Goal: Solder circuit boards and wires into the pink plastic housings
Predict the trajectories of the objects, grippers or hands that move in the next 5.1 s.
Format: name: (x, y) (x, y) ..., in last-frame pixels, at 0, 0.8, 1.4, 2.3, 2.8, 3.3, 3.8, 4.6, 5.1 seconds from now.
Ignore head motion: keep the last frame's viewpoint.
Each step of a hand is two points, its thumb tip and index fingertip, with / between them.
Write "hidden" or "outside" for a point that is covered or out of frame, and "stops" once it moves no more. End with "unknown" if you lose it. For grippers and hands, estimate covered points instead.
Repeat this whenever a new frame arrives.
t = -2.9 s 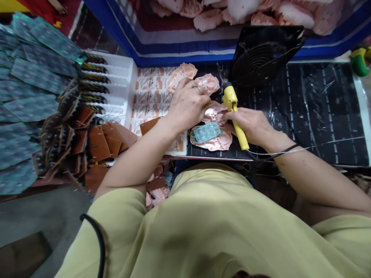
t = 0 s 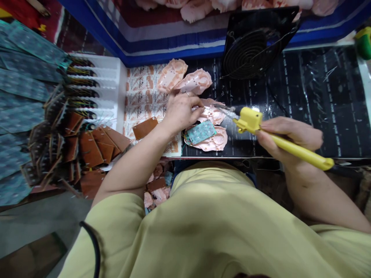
yellow soldering gun: (261, 129) (253, 133) (251, 134) (269, 134) (272, 134) (270, 139) (280, 144) (279, 147) (283, 149)
green and brown circuit board: (201, 132) (201, 132) (201, 132) (201, 132) (201, 132) (202, 130) (206, 127) (207, 130) (173, 149)
left hand: (200, 109)/(201, 109) (202, 113)/(201, 114) (203, 112)/(203, 113) (203, 113)/(203, 114) (205, 114)/(210, 108) (192, 149)/(201, 139) (197, 116)/(196, 122) (202, 147)/(205, 147) (204, 124)/(196, 123)
right hand: (252, 134)/(258, 132) (244, 139)/(250, 138) (245, 139)/(251, 142) (257, 138)/(264, 139) (261, 138)/(277, 119) (261, 141)/(275, 125) (272, 145)/(286, 130) (272, 147)/(287, 132) (277, 148)/(291, 134)

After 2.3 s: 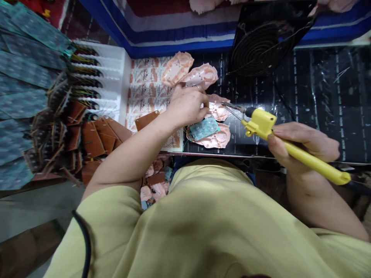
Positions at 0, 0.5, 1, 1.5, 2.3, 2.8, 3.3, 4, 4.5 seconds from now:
yellow soldering gun: (274, 134) (276, 134) (274, 138) (284, 144) (283, 147) (287, 149) (265, 175) (261, 173) (278, 173)
green and brown circuit board: (203, 128) (203, 128) (205, 127) (209, 123) (210, 126) (174, 143) (179, 149) stops
left hand: (207, 110)/(206, 110) (208, 110)/(213, 105) (193, 145)/(202, 136) (200, 111)/(199, 118) (203, 143)/(206, 144) (208, 119)/(199, 119) (203, 138)/(201, 138) stops
right hand: (261, 136)/(268, 139) (264, 138)/(283, 118) (264, 140)/(280, 124) (276, 144)/(291, 130) (275, 146)/(292, 132) (280, 149)/(296, 135) (260, 178)/(268, 173) (256, 176)/(261, 179) (268, 174)/(275, 175)

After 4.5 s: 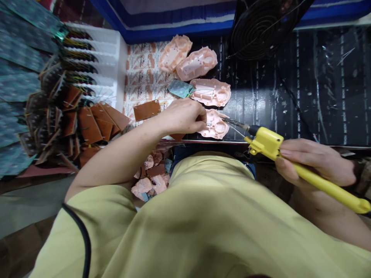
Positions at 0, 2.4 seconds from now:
yellow soldering gun: (278, 154) (285, 132)
green and brown circuit board: (177, 136) (185, 125)
left hand: (201, 124)/(201, 127) (193, 133)/(199, 99)
right hand: (268, 156)/(275, 156) (273, 138)/(282, 119)

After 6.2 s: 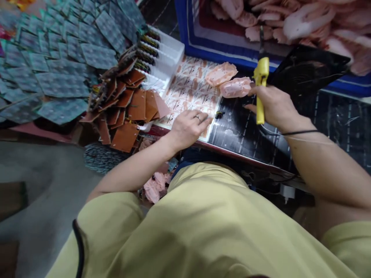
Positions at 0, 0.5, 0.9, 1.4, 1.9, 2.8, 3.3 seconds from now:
yellow soldering gun: (261, 81) (263, 94) (286, 125) (304, 135) (308, 159) (318, 152) (306, 158)
pink plastic housing: (237, 87) (243, 100) (254, 125) (245, 129) (249, 128) stops
small round speaker: (220, 115) (220, 115) (225, 115) hidden hidden hidden (234, 113)
left hand: (206, 124)/(211, 122) (218, 126)/(213, 119) (221, 120)/(219, 124) (235, 128)/(233, 131) (237, 126)/(234, 131) (235, 126)/(232, 131) (234, 127)/(232, 124)
right hand: (245, 106)/(247, 95) (252, 111)/(248, 110) (254, 147)/(263, 133) (269, 147)/(278, 136) (298, 162)/(322, 144) (301, 156)/(317, 151) (294, 160)/(312, 148)

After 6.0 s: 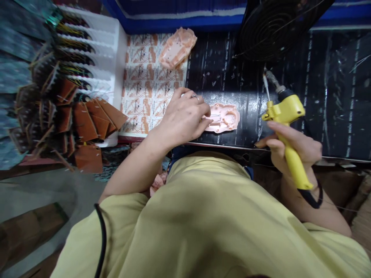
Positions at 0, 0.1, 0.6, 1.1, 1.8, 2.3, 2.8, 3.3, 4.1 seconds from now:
yellow soldering gun: hidden (279, 121) (248, 112) (250, 117) (210, 77) (251, 81) (244, 93) (297, 105) (274, 117)
green and brown circuit board: hidden hidden hidden hidden (78, 76) (198, 100) hidden hidden hidden
pink plastic housing: (219, 118) (219, 118) (221, 125) (218, 130) stops
pink plastic housing: (178, 48) (178, 48) (191, 59) (206, 99) (202, 100) (206, 99) (211, 99) (215, 98) (215, 98)
left hand: (211, 121)/(208, 120) (207, 119)/(206, 109) (186, 80)/(191, 70) (151, 112)/(153, 107) (54, 62)/(83, 68) (181, 90)/(182, 84) (225, 78)/(224, 89) (214, 82)/(212, 87) (203, 95)/(206, 95)

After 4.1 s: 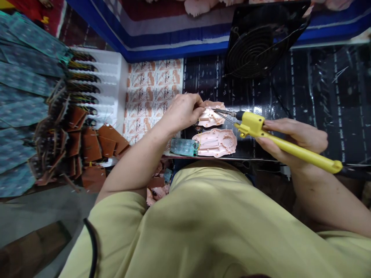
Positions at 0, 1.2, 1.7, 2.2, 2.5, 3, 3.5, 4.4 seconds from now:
yellow soldering gun: (264, 131) (256, 127) (272, 127) (267, 136) (260, 136) (265, 135) (257, 136) (262, 137)
left hand: (199, 111)/(202, 111) (200, 111)/(202, 112) (199, 111)/(201, 112) (202, 115)/(201, 117) (203, 118)/(200, 120) (203, 118)/(200, 120) (202, 117)/(201, 120) (201, 129)/(205, 105)
right hand: (253, 139)/(262, 126) (247, 136)/(254, 131) (261, 134)/(275, 118) (257, 142)/(270, 126) (249, 145)/(257, 137) (251, 144)/(260, 143) (248, 144)/(256, 143) (238, 155)/(243, 149)

